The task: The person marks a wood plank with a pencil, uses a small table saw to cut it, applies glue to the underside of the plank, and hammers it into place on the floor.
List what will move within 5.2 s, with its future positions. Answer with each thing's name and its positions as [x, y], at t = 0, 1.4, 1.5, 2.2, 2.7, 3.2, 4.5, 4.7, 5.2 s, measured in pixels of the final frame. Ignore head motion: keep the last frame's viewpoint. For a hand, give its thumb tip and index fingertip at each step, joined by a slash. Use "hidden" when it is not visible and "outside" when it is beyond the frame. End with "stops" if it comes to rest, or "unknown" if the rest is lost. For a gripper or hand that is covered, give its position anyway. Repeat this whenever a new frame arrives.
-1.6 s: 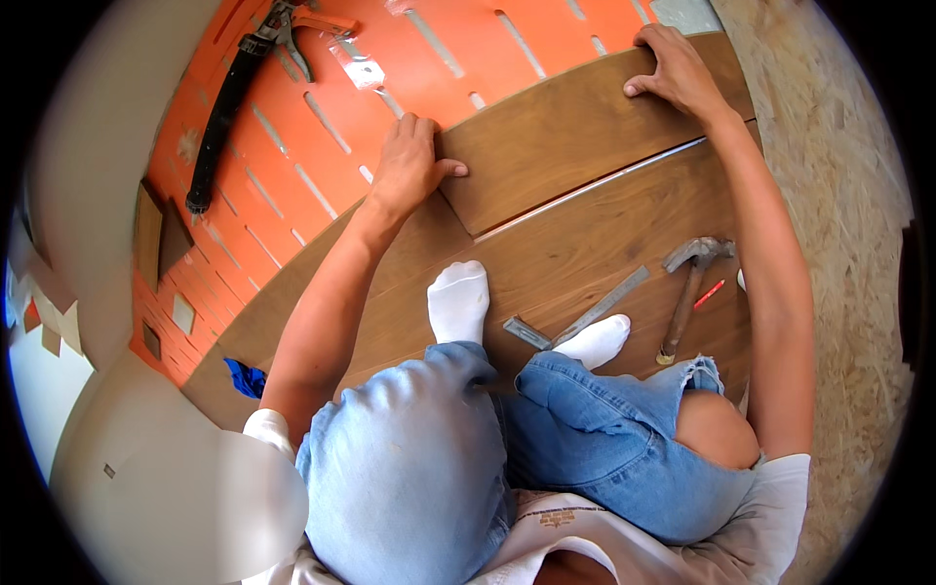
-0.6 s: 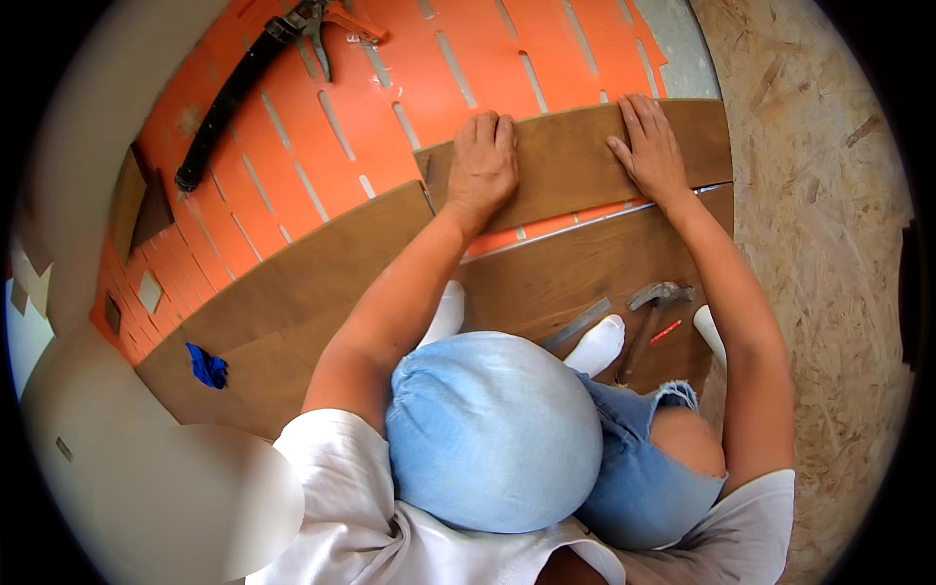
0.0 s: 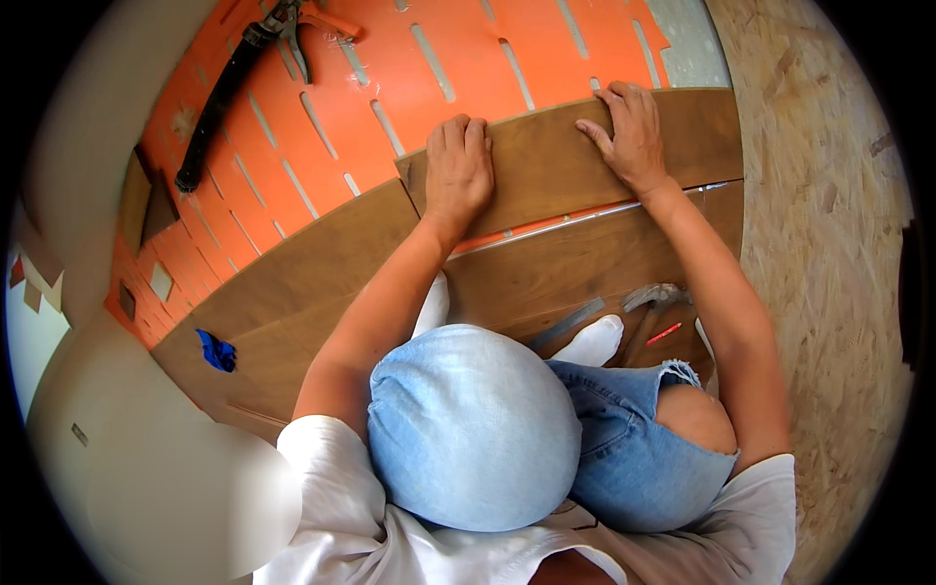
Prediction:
short brown wood plank: [563, 161] [606, 172] [614, 186] [576, 175] [575, 166] [577, 174] [588, 162] [567, 167] [470, 208]
claw hammer: [643, 325] [643, 325] [653, 314] [686, 26] [667, 24] [644, 43] [643, 24] [653, 38] [651, 51]
left hand: [486, 143]/[484, 123] [480, 157]/[479, 131] [485, 156]/[482, 128] [510, 154]/[498, 125] [501, 155]/[492, 128] [504, 156]/[494, 128] [504, 159]/[496, 130] [502, 160]/[491, 131] [416, 175]/[415, 154]
right hand: [584, 121]/[600, 92] [648, 276]/[668, 267] [645, 317]/[668, 317] [695, 49]/[699, 45] [653, 36]/[654, 33] [630, 43]/[629, 43] [655, 36]/[658, 36] [651, 43]/[656, 43] [628, 48]/[621, 47]

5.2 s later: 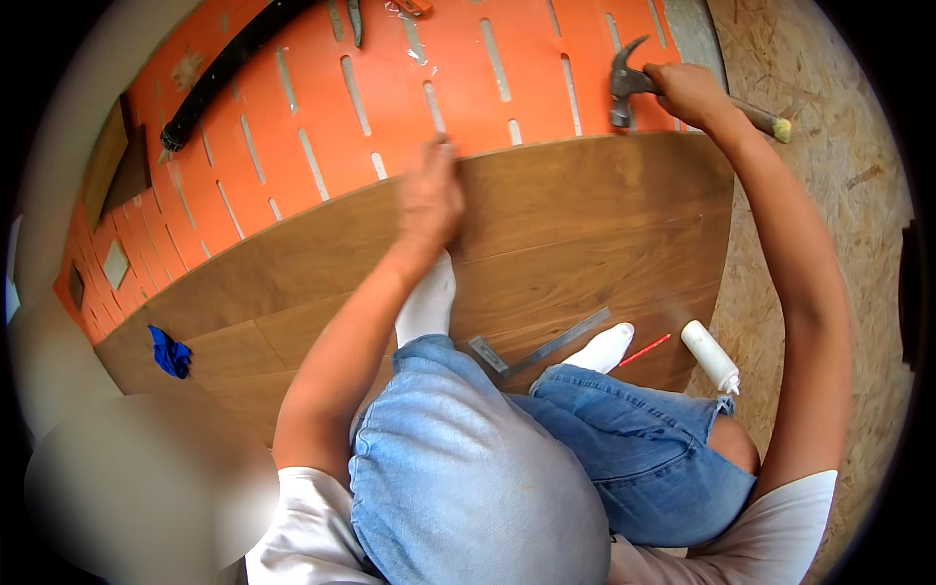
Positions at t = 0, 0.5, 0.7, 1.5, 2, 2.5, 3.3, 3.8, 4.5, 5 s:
claw hammer: [680, 91] [527, 77] [529, 83] [500, 88] [503, 80] [499, 68] stops
left hand: [447, 169]/[453, 145] [378, 169]/[383, 163] [380, 171]/[383, 167] [378, 171]/[383, 166] [376, 172]/[378, 165] [359, 177]/[368, 170] [353, 175]/[361, 166] [360, 175]/[366, 168] [357, 173]/[359, 165] [360, 164]/[357, 159]
right hand: [663, 84]/[655, 82] [503, 85]/[498, 87] [498, 88]/[497, 93] [470, 100]/[464, 99] [448, 105]/[450, 92] [614, 191]/[612, 178] [675, 241]/[675, 210] [650, 191]/[654, 170] [596, 256]/[601, 237] [653, 230]/[687, 213]

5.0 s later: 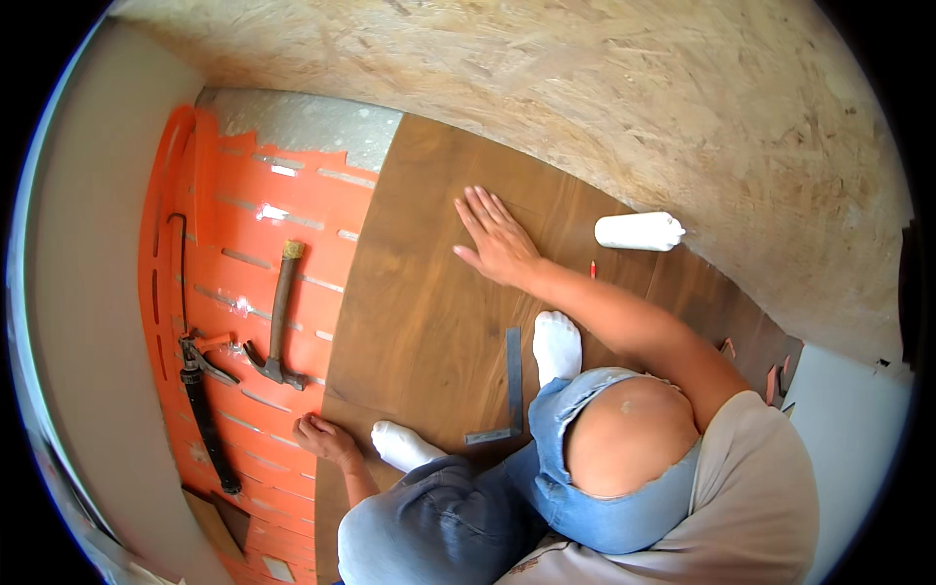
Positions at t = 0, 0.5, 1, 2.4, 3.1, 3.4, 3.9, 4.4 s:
blue cloth: outside outside outside outside outside [376, 583] [377, 529] [437, 399]
left hand: [311, 418]/[309, 416] [303, 419]/[302, 419] [316, 357]/[309, 356] [467, 524]/[462, 509] [388, 569]/[378, 579] [387, 564]/[380, 568] [397, 529]/[392, 520] [443, 452]/[437, 433]
right hand: [462, 248]/[464, 201] [473, 356]/[457, 338] [589, 354]/[589, 348] [458, 274]/[446, 273] [529, 227]/[522, 219] [534, 239]/[530, 231] [513, 326]/[511, 313] [461, 393]/[425, 378]

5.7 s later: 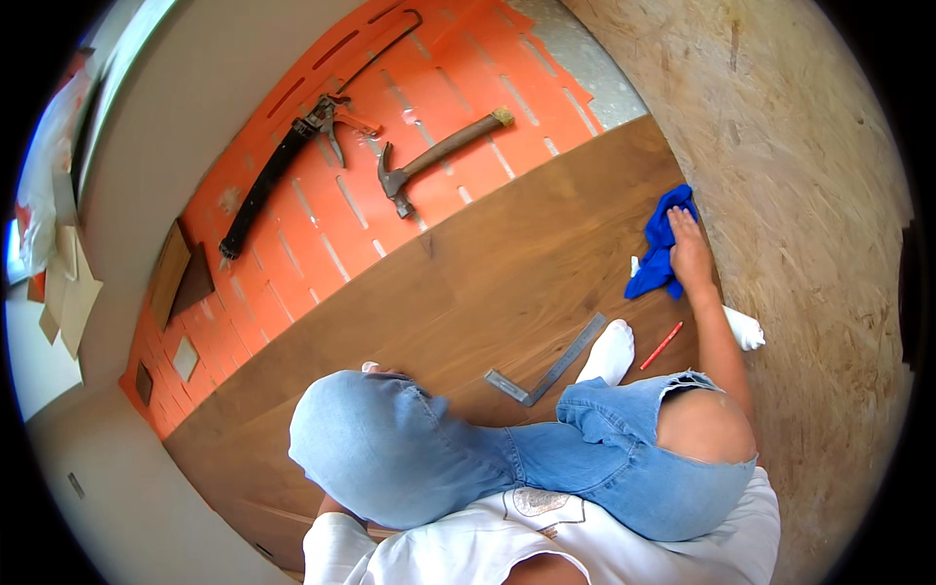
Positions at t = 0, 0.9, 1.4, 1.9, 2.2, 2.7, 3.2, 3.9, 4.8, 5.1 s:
blue cloth: [661, 244] [686, 331] stops
red pencil: [661, 345] [678, 328] [680, 235] [687, 329] [662, 344] [652, 295] [652, 295] [674, 219] [639, 123] [641, 122]
metal try square: [553, 373] [553, 373] [579, 359] [561, 330] [502, 204] [611, 153] [607, 164] [611, 164] [602, 140] [604, 143]
left hand: [391, 382]/[392, 370] [409, 383]/[408, 366] [525, 389]/[536, 375] [525, 342]/[534, 331] [429, 211]/[439, 220] [565, 111]/[557, 124] [571, 140]/[565, 122] [571, 140]/[568, 122] stops
right hand: [682, 245]/[673, 213] [672, 340]/[679, 337] [686, 244]/[686, 221] [690, 342]/[692, 329] [661, 353]/[667, 349] [642, 304]/[643, 301] [643, 304]/[643, 300] [662, 237]/[664, 238] [636, 147]/[629, 146] [637, 147]/[635, 153]

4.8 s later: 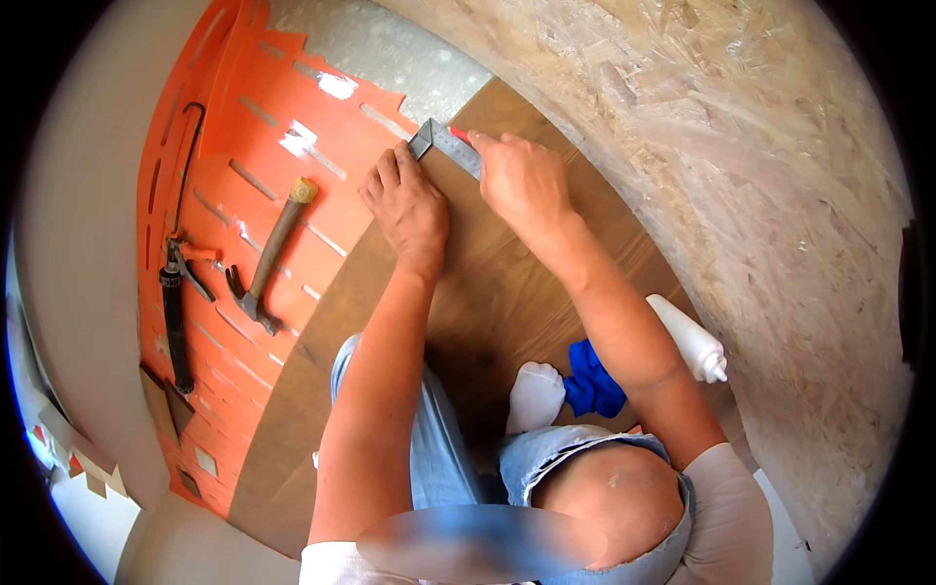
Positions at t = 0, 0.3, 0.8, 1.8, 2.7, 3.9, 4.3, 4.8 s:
red pencil: [462, 136] [464, 135] [510, 192] [544, 218] [190, 417] hidden hidden hidden
metal try square: [452, 148] [456, 150] [467, 158] [525, 213] hidden hidden hidden hidden
long brown wood plank: hidden hidden hidden hidden [485, 518] [554, 500] [544, 518] [536, 504]
left hand: [415, 167]/[404, 143] [416, 166]/[406, 143] [413, 166]/[404, 143] [355, 489]/[365, 474] [424, 474]/[402, 492] [563, 496]/[556, 522] [576, 519]/[570, 533] [577, 503]/[567, 509]
right hand: [493, 151]/[486, 148] [493, 150]/[495, 158] [514, 211]/[532, 187] [546, 228]/[554, 219] [194, 423]/[192, 410] [272, 524]/[269, 513] [260, 528]/[254, 517] [254, 518]/[250, 507]

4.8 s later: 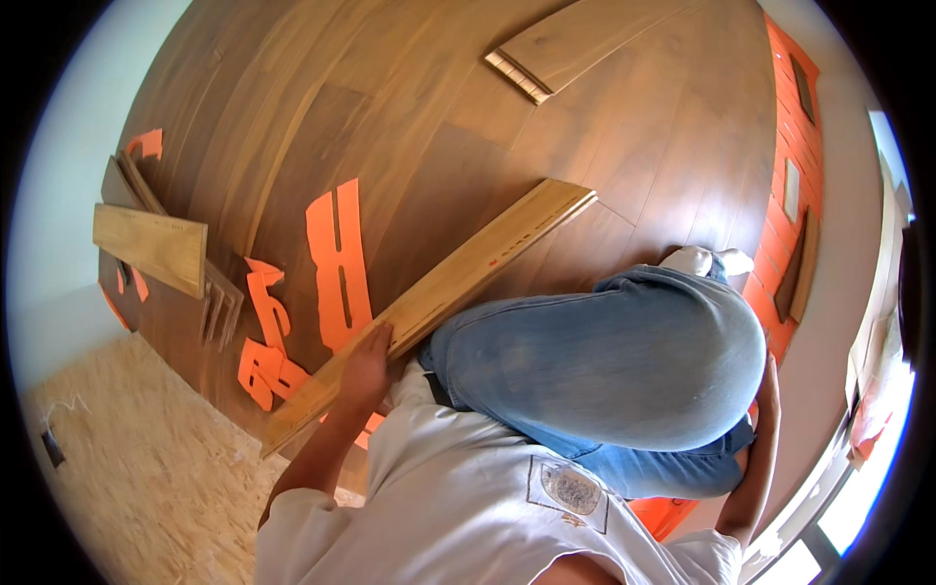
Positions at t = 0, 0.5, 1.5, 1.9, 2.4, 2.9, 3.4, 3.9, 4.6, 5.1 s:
red pencil: hidden [755, 343] [765, 353] [737, 353] [756, 351] hidden hidden hidden [653, 471] [654, 464]
long brown wood plank: [427, 304] [443, 236] [421, 215] [419, 207] [494, 131] [622, 87] [762, 189] [801, 347] [751, 423] [719, 456]
left hand: [394, 358]/[389, 325] [365, 304]/[356, 284] [376, 219]/[378, 232] [375, 214]/[380, 225] [395, 208]/[394, 209] [541, 151]/[527, 150] [765, 210]/[742, 196] [826, 375]/[823, 359] [793, 422]/[803, 407] [754, 452]/[767, 435]
right hand: [744, 349]/[744, 342] [751, 347]/[750, 348] [757, 356]/[753, 358] [733, 358]/[733, 363] [748, 355]/[741, 355] [620, 438]/[613, 438] [566, 449]/[558, 448] [569, 447]/[563, 446] [645, 478]/[652, 477] [646, 468]/[647, 476]

